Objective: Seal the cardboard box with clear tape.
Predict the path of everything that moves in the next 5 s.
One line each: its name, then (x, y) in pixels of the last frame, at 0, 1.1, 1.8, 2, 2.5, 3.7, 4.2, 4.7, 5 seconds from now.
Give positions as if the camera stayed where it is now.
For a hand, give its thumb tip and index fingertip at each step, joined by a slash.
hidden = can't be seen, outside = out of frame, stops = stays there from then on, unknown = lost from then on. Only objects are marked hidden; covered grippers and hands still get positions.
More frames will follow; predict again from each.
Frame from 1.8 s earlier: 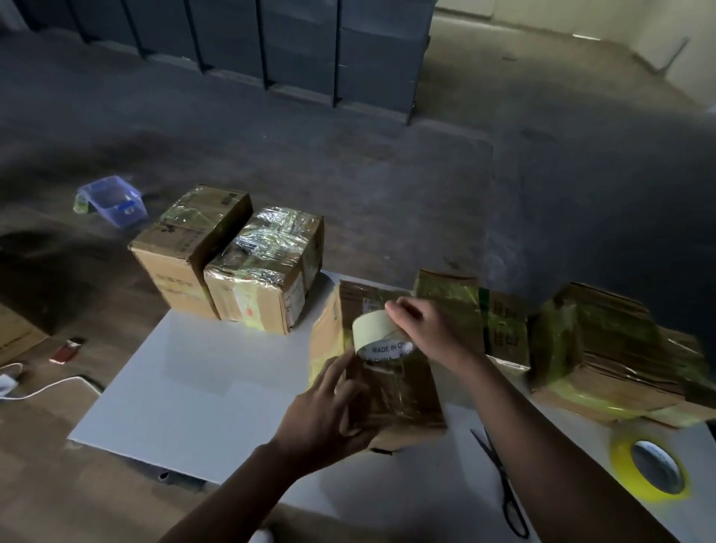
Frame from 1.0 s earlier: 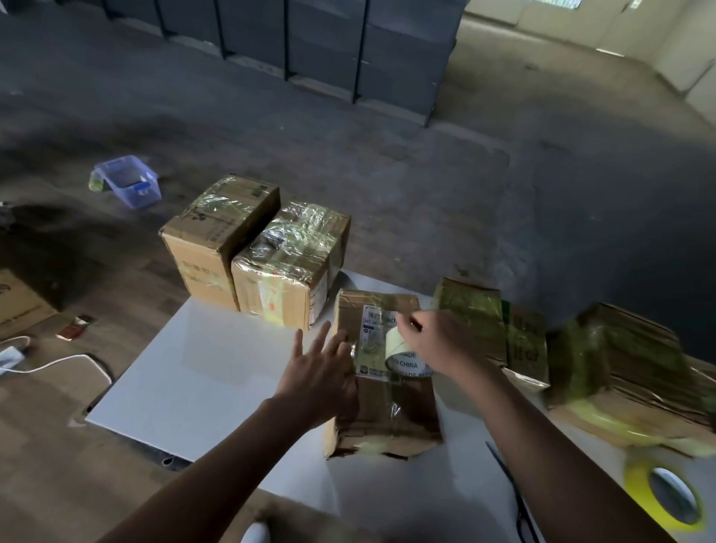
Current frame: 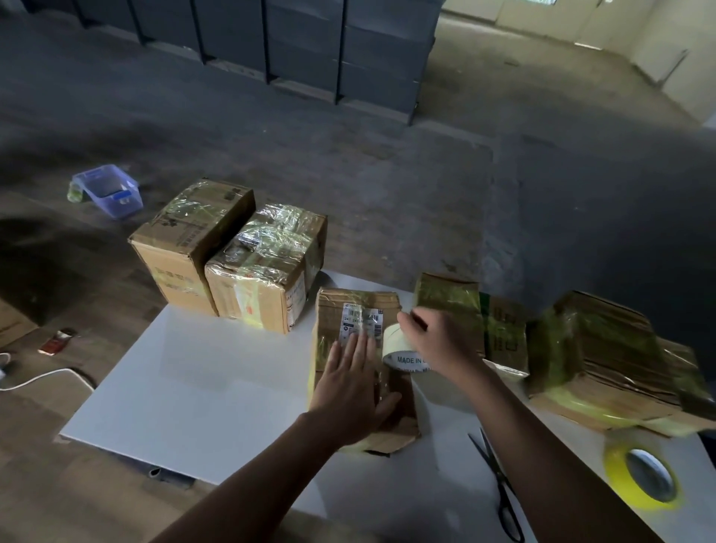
brown cardboard box with creased side and green logo: (362, 369) (363, 368) (354, 363) (356, 362) (351, 367) (336, 380) (341, 378) stops
clear tape roll with white core: (407, 348) (427, 369) (415, 354) (400, 340) (393, 354) (358, 357) (355, 355) (389, 353) (391, 350)
left hand: (399, 388)/(373, 331) (405, 396)/(410, 346) (387, 430)/(394, 382) (380, 429)/(375, 381) (357, 439)/(352, 386) (303, 392)/(306, 354) (345, 394)/(330, 344) (364, 386)/(345, 337) (383, 393)/(359, 344)
right hand: (398, 314)/(414, 340) (423, 341)/(425, 364) (413, 325)/(423, 350) (402, 310)/(408, 335) (385, 321)/(408, 345) (343, 331)/(374, 346) (351, 330)/(364, 354) (372, 325)/(401, 341) (392, 325)/(396, 346)

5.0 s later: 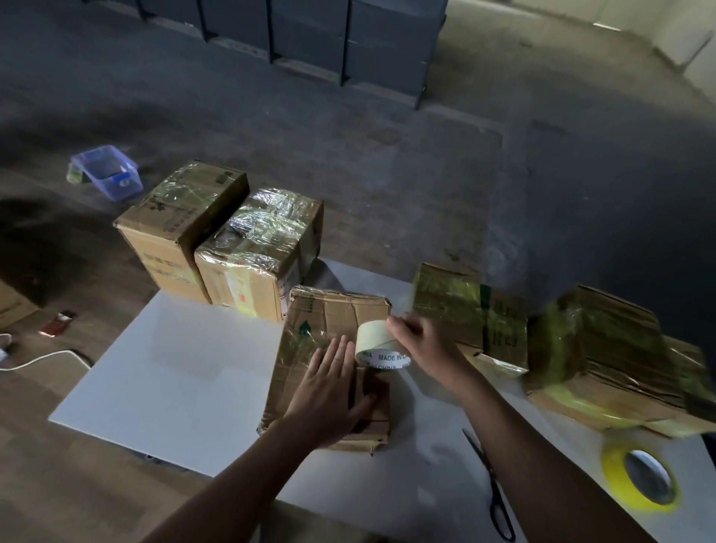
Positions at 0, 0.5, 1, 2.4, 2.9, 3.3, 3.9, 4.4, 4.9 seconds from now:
brown cardboard box with creased side and green logo: (330, 368) (332, 368) (331, 368) (340, 362) (335, 369) (340, 369) (341, 370) (348, 369) (347, 367)
clear tape roll with white core: (383, 345) (422, 365) (406, 377) (366, 321) (348, 334) (363, 338) (394, 341) (405, 342) (400, 343)
left hand: (373, 389)/(351, 337) (383, 395)/(354, 339) (393, 392)/(384, 343) (331, 349)/(336, 304) (305, 370)/(304, 323) (329, 360)/(320, 312) (345, 361)/(328, 318) (364, 365)/(353, 323) (386, 370)/(368, 324)
right hand: (384, 319)/(389, 341) (409, 340)/(436, 358) (402, 350)/(412, 375) (376, 294)/(379, 317) (337, 306)/(361, 324) (349, 307)/(374, 327) (383, 306)/(408, 327) (400, 316)/(418, 338) (399, 315)/(405, 343)

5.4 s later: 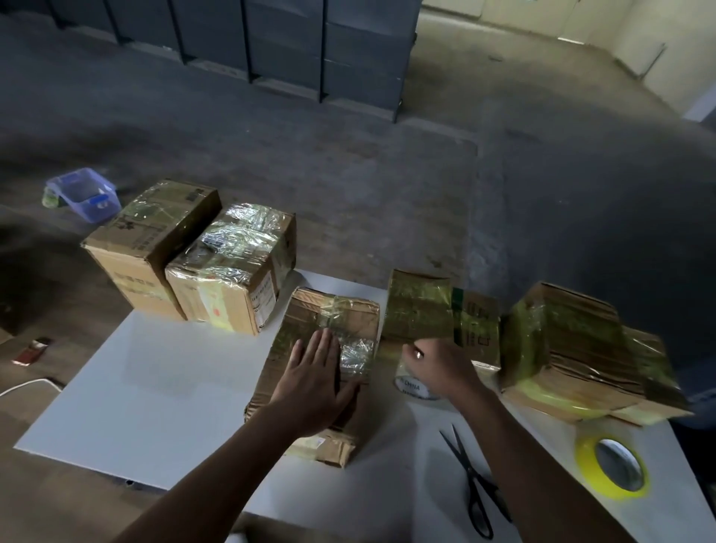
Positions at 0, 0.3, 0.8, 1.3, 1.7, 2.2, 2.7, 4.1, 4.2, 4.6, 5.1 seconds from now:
brown cardboard box with creased side and green logo: (317, 375) (324, 373) (308, 373) (306, 378) (300, 382) (305, 382) (305, 381) (301, 360) stops
clear tape roll with white core: (417, 376) (398, 387) (373, 368) (323, 346) (305, 350) (342, 362) (372, 374) (370, 410) (364, 415) (368, 428) (353, 426)
left hand: (357, 375)/(333, 329) (376, 381)/(346, 334) (347, 365)/(345, 318) (279, 363)/(295, 323) (275, 372)/(271, 338) (303, 378)/(306, 333) (309, 382)/(301, 345) (333, 418)/(337, 353) (323, 426)/(336, 357) (317, 426)/(340, 361) (302, 425)/(342, 393)
right hand: (408, 346)/(429, 367) (394, 358)/(404, 379) (378, 338)/(385, 366) (327, 321)/(336, 342) (295, 321)/(316, 343) (326, 334)/(353, 358) (357, 340)/(381, 361) (362, 400)/(383, 414) (361, 401)/(382, 414) (355, 409)/(378, 421) (350, 406)/(370, 429)

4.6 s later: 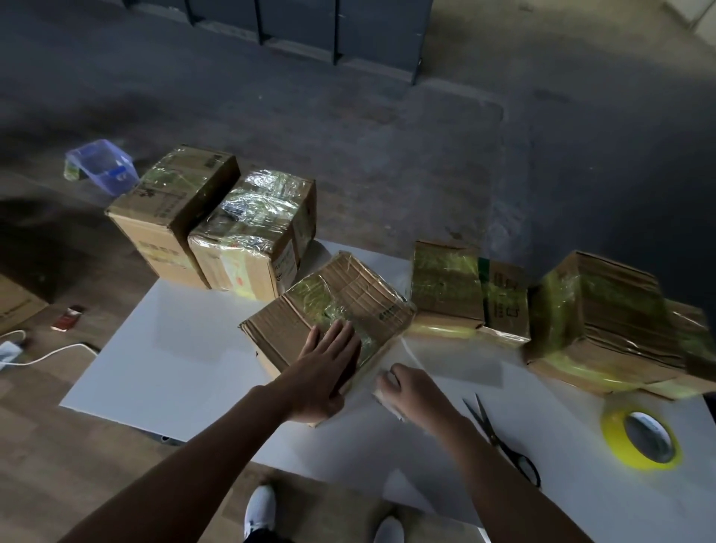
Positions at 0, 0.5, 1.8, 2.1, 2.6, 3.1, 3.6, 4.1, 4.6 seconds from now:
clear tape roll with white core: (392, 395) (377, 393) (362, 391) (362, 391) (362, 391) (361, 396) (351, 411) stops
black-handled scissors: (499, 440) (499, 440) (524, 434) (504, 413) (450, 407) (441, 412) (450, 409) (417, 404) (403, 399)
left hand: (342, 392)/(365, 330) (328, 391)/(367, 362) (469, 433)/(459, 425) (455, 409)/(448, 411) (362, 394)/(369, 406) (365, 406)/(338, 394) (348, 419)/(321, 390) (348, 420)/(320, 392) (346, 420)/(324, 397)
right hand: (380, 377)/(403, 390) (375, 374)/(395, 397) (500, 458)/(502, 437) (455, 419)/(444, 395) (413, 390)/(408, 379) (425, 400)/(410, 376) (437, 399)/(420, 385) (404, 395)/(397, 388) (392, 392)/(388, 382)

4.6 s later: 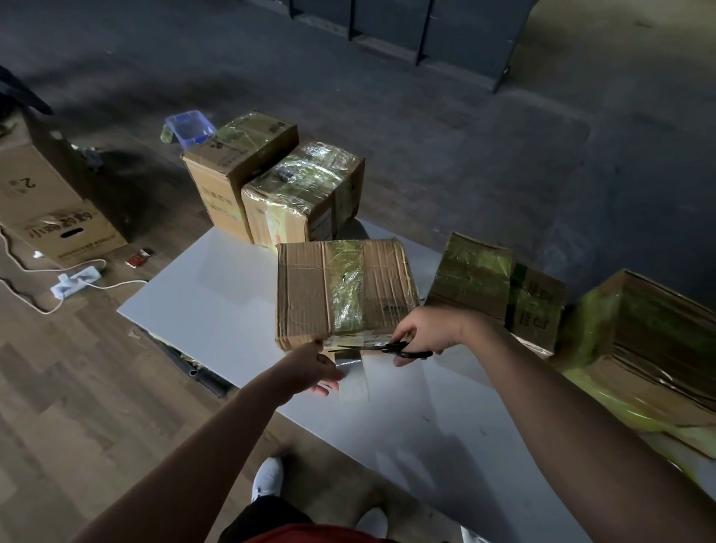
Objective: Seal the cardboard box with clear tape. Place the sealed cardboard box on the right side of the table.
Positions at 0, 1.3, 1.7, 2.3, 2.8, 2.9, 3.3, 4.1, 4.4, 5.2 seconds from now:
brown cardboard box with creased side and green logo: (346, 298) (346, 298) (346, 298) (346, 298) (346, 298) (346, 298) (344, 288) (344, 298) (338, 308) (346, 314)
clear tape roll with white core: (351, 376) (347, 376) (347, 394) (392, 409) (389, 407) (391, 408) (396, 416) stops
black-handled scissors: (390, 349) (388, 347) (391, 365) (463, 403) (442, 401) stops
left hand: (343, 378)/(330, 356) (338, 374)/(328, 353) (343, 389)/(321, 338) (379, 379)/(390, 381) (376, 373)/(378, 381) (375, 372)/(378, 375) (346, 334)/(353, 316) (332, 269)/(323, 235) (334, 287)/(306, 262) (332, 276)/(317, 287)
right hand: (391, 360)/(390, 352) (388, 360)/(385, 348) (394, 382)/(393, 365) (454, 407)/(458, 408) (455, 413)/(460, 410) (455, 407)/(457, 403) (420, 341)/(424, 342) (343, 313)/(344, 339) (343, 287)/(379, 313) (370, 293)/(377, 321)

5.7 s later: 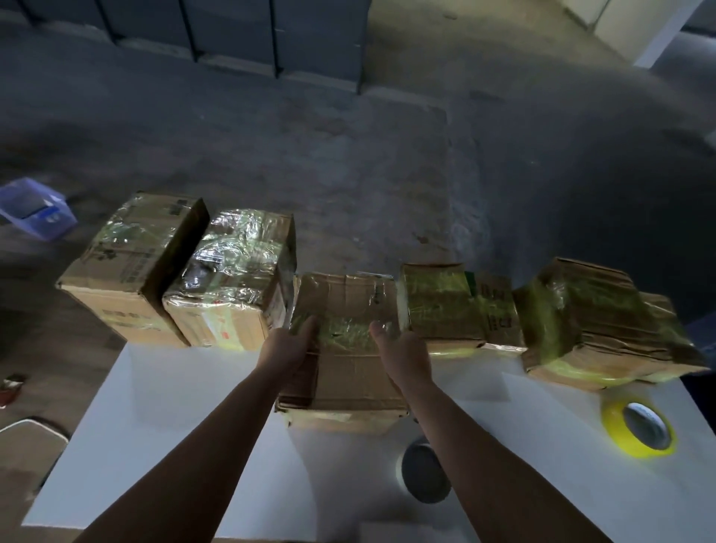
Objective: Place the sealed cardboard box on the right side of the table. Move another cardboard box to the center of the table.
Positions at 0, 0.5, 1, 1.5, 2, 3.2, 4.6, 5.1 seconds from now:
brown cardboard box with creased side and green logo: (345, 350) (351, 318) (360, 293) stops
heavily taped cardboard box with white shipping label: (234, 279) (234, 279) (236, 275) (242, 278) (255, 308) (296, 454) (289, 412) (333, 429)
left hand: (315, 320)/(303, 341) (330, 316)/(307, 304) (292, 265)/(282, 252) (218, 284)/(218, 285) (205, 304)/(189, 288) (280, 456)/(238, 449) (272, 391)/(268, 412) (299, 419)/(295, 441)
right hand: (373, 322)/(386, 343) (395, 298)/(394, 296) (348, 278)/(344, 259) (247, 273)/(258, 279) (261, 298)/(289, 281) (330, 442)/(353, 480) (322, 414)/(339, 428) (362, 410)/(376, 416)

